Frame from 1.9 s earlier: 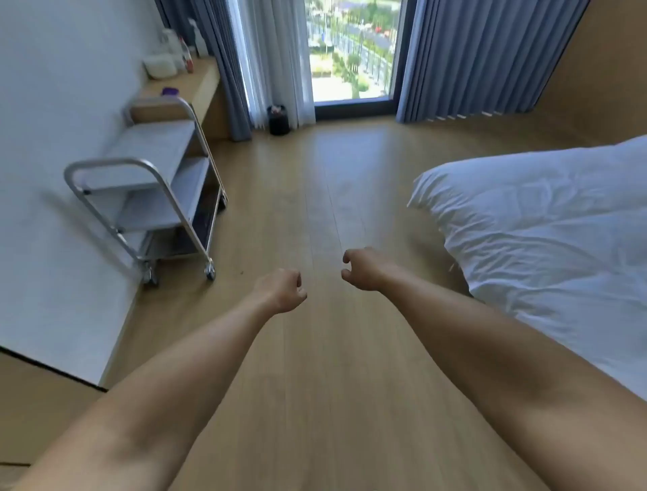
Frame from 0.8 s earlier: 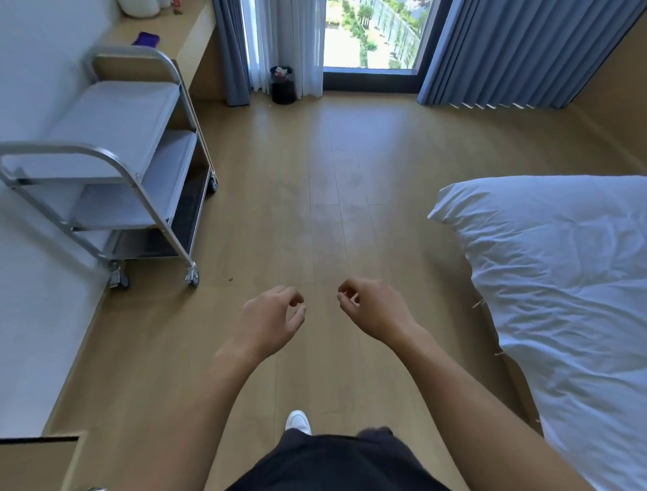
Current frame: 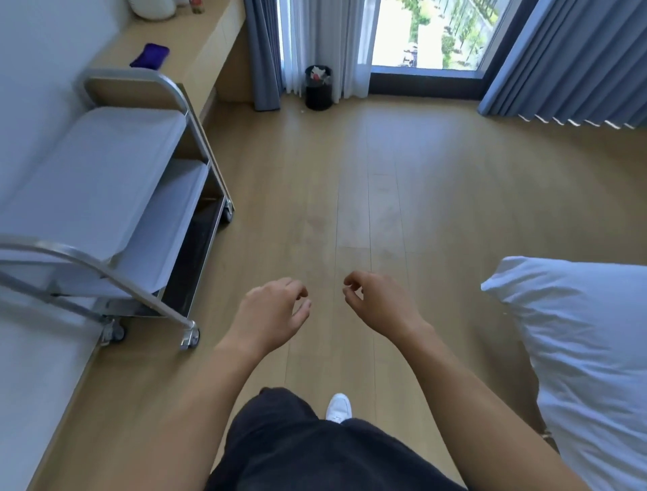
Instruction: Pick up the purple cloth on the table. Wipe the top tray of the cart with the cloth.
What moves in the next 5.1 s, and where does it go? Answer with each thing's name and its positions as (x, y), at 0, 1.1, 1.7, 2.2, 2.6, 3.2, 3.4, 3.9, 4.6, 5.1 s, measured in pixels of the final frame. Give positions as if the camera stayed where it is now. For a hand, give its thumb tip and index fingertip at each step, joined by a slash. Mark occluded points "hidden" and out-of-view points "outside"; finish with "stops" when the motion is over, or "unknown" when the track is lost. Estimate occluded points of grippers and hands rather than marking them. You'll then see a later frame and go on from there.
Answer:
purple cloth: (150, 57) (150, 57) (150, 57) (150, 57) (149, 55) (160, 67) (148, 50) (164, 84) (144, 138) (115, 177)
left hand: (309, 299)/(305, 295) (277, 91)/(275, 95) (227, 44)/(223, 49) (161, 44)/(159, 47) (140, 50)/(140, 57) (155, 54)/(158, 53) (162, 53)/(167, 57) (174, 79)/(180, 85) (155, 133)/(161, 141) (124, 186)/(119, 194)
right hand: (346, 287)/(345, 285) (297, 79)/(297, 87) (245, 37)/(244, 41) (180, 28)/(181, 32) (139, 49)/(133, 49) (160, 61)/(154, 65) (148, 40)/(140, 46) (166, 74)/(158, 81) (142, 130)/(132, 136) (108, 170)/(100, 177)

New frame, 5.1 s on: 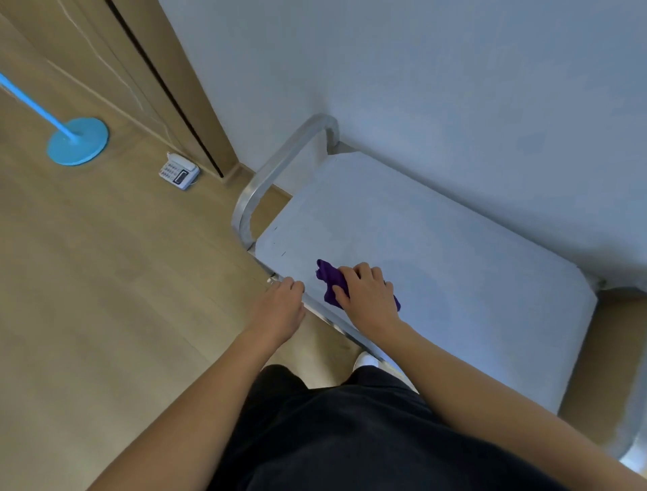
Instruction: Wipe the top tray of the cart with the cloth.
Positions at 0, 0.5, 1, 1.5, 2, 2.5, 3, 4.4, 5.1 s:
purple cloth: (349, 288) (333, 261) (311, 252) (320, 265) (332, 261) (333, 207) (309, 253) (352, 198) (369, 183)
left hand: (302, 298)/(302, 287) (271, 265)/(282, 245) (256, 265)/(273, 253) (278, 254)/(284, 235) (293, 239)/(295, 223) (272, 254)/(274, 230) (270, 243)/(272, 220) (299, 233)/(302, 214) (300, 234)/(302, 214)
right hand: (339, 284)/(345, 271) (316, 272)/(324, 254) (279, 254)/(290, 243) (293, 260)/(306, 247) (306, 258)/(321, 243) (308, 209)/(318, 196) (277, 256)/(287, 240) (332, 196)/(342, 182) (348, 182)/(359, 170)

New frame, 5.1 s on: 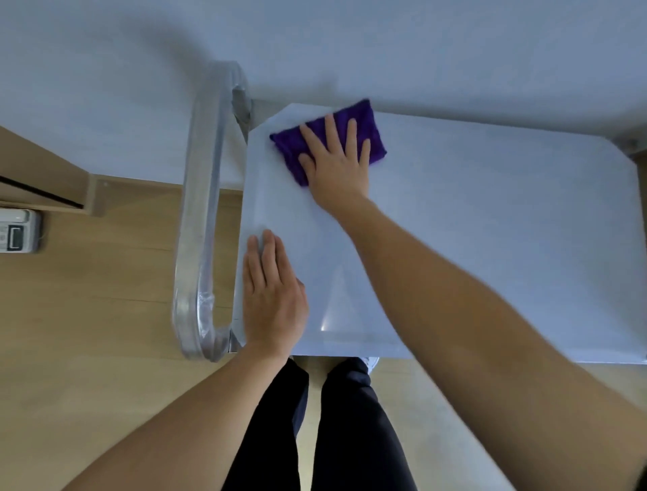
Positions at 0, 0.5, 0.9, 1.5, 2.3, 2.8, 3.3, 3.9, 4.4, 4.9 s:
purple cloth: (330, 142) (339, 187) (353, 253) (369, 278) (365, 294) (365, 280) (366, 195) (432, 302) (431, 223) (422, 173)
left hand: (285, 272)/(268, 240) (284, 274)/(269, 240) (294, 275)/(286, 244) (304, 286)/(300, 252) (307, 287)/(301, 255) (307, 291)/(302, 260) (304, 293)/(299, 257) (372, 286)/(374, 257) (363, 286)/(368, 254) (360, 286)/(367, 252)
right hand: (306, 157)/(310, 129) (315, 196)/(319, 171) (329, 268)/(335, 236) (343, 297)/(349, 264) (337, 310)/(342, 276) (340, 297)/(345, 265) (342, 212)/(346, 183) (402, 312)/(413, 281) (405, 234)/(414, 206) (395, 186)/(404, 159)

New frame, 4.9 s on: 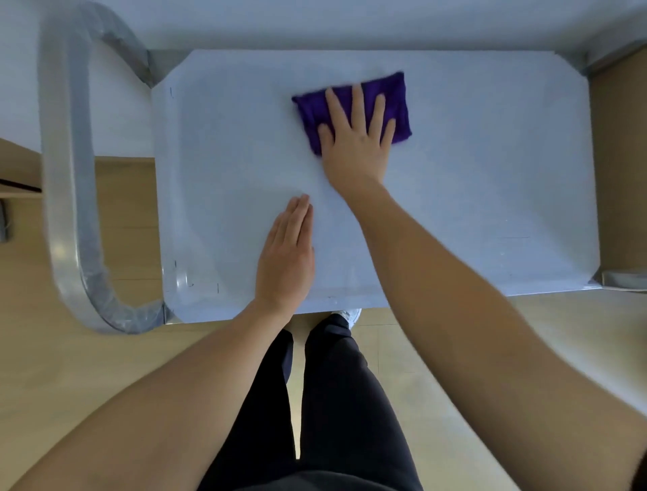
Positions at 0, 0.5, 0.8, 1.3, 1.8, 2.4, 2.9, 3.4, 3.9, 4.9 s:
purple cloth: (354, 112) (355, 177) (263, 136) (234, 120) (326, 208) (323, 216) (407, 246) (544, 243) (502, 247) (462, 258)
left hand: (299, 240)/(302, 204) (257, 234)/(258, 204) (255, 234)/(256, 203) (256, 233)/(256, 207) (257, 234)/(258, 201) (252, 227)/(257, 200) (346, 253)/(344, 230) (376, 258)/(373, 230) stops
right hand: (325, 129)/(334, 98) (326, 174)/(347, 144) (229, 151)/(246, 114) (202, 145)/(210, 110) (294, 215)/(316, 184) (290, 222)/(311, 190) (375, 250)/(395, 218) (515, 247)/(530, 217) (476, 258)/(489, 226) (435, 270)/(447, 237)

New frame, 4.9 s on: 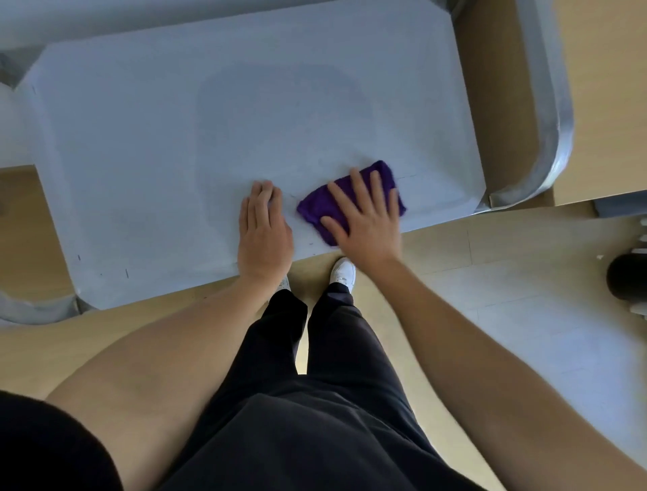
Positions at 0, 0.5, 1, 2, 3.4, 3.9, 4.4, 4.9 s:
purple cloth: (353, 202) (337, 202) (322, 182) (306, 117) (270, 101) (264, 173) (337, 172) (402, 193)
left hand: (273, 218)/(271, 191) (275, 214)/(268, 191) (255, 185)/(251, 164) (258, 189)/(255, 165) (213, 209)/(211, 190) (217, 212)/(212, 190) (238, 214)/(234, 191) (344, 187)/(344, 174)
right hand: (329, 218)/(339, 185) (306, 209)/(323, 179) (292, 188)/(307, 159) (280, 128)/(291, 95) (244, 114)/(251, 80) (236, 185)/(245, 152) (310, 181)/(321, 150) (378, 198)/(391, 170)

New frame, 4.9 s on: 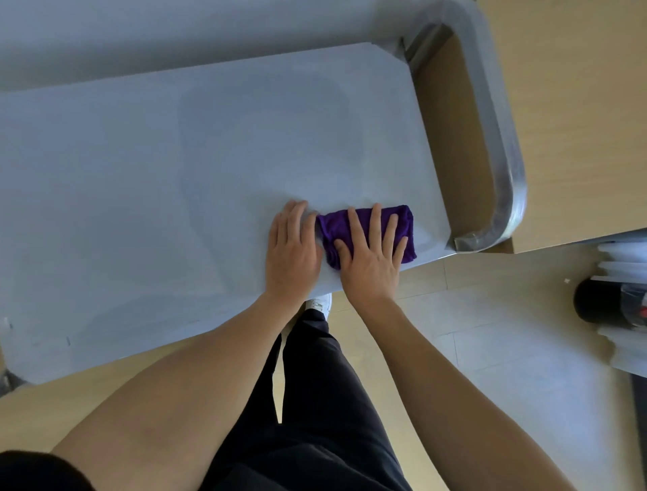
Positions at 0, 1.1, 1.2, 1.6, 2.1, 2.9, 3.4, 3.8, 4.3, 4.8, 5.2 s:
purple cloth: (367, 236) (346, 121) (344, 169) (349, 72) (366, 115) (385, 114) (365, 257) (308, 244) (320, 137) (325, 66) (284, 188)
left hand: (308, 229)/(308, 215) (305, 238)/(308, 219) (306, 239)/(307, 218) (306, 238)/(308, 217) (305, 236)/(307, 216) (304, 237)/(308, 216) (302, 234)/(308, 219) (241, 232)/(244, 211) (242, 238)/(245, 211) stops
right hand: (342, 241)/(356, 212) (321, 127)/(333, 98) (320, 176)/(332, 146) (324, 72)/(339, 47) (342, 118)/(355, 92) (360, 119)/(376, 92) (339, 258)/(358, 232) (281, 247)/(296, 218) (293, 143)/(308, 114) (298, 67)/(315, 42) (263, 202)/(270, 169)

